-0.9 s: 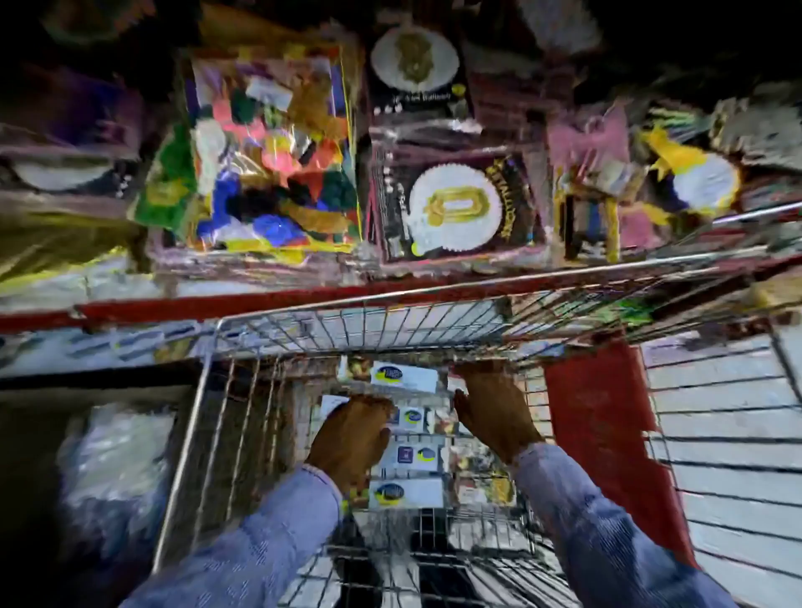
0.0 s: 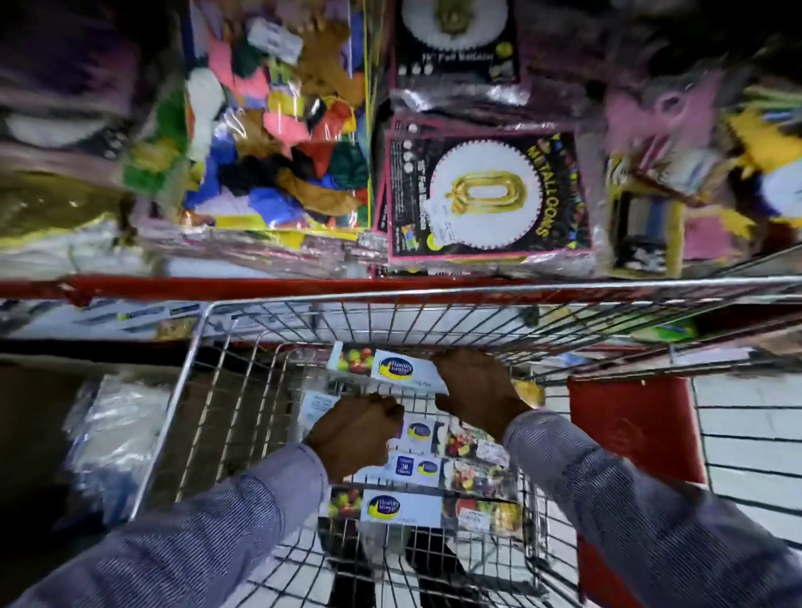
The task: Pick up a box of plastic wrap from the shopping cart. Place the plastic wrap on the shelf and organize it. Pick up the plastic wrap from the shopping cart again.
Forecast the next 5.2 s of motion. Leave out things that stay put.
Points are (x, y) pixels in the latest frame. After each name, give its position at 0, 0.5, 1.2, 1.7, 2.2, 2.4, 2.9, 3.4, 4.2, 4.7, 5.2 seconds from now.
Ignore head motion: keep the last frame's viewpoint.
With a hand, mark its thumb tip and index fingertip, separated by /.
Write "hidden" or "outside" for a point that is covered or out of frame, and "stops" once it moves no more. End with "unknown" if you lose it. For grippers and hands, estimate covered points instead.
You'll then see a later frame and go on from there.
light blue plastic wrap box: (436, 376) (345, 150) hidden outside hidden hidden hidden hidden hidden hidden hidden
light blue plastic wrap box: (403, 430) (270, 474) hidden hidden hidden hidden hidden hidden hidden hidden hidden
light blue plastic wrap box: (420, 470) (420, 470) (420, 470) (420, 470) (420, 470) (420, 470) (420, 470) (420, 470) (420, 470) (414, 450) (428, 402)
left hand: (366, 446)/(377, 430) (233, 503)/(314, 317) unknown
right hand: (440, 397)/(435, 361) (399, 243)/(410, 114) unknown

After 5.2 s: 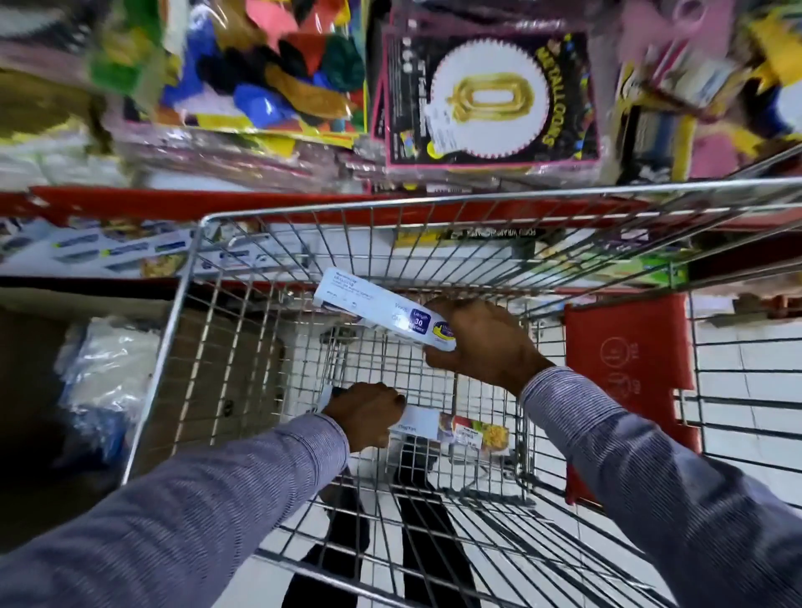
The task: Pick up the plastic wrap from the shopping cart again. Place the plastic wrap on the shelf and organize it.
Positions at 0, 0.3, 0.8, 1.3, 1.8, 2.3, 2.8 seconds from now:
light blue plastic wrap box: (424, 325) (363, 179) hidden hidden hidden hidden hidden
light blue plastic wrap box: (417, 424) (391, 379) hidden hidden hidden hidden hidden
left hand: (387, 427)/(391, 405) (328, 414)/(352, 347) unknown
right hand: (425, 351)/(425, 306) (389, 245)/(376, 131) unknown

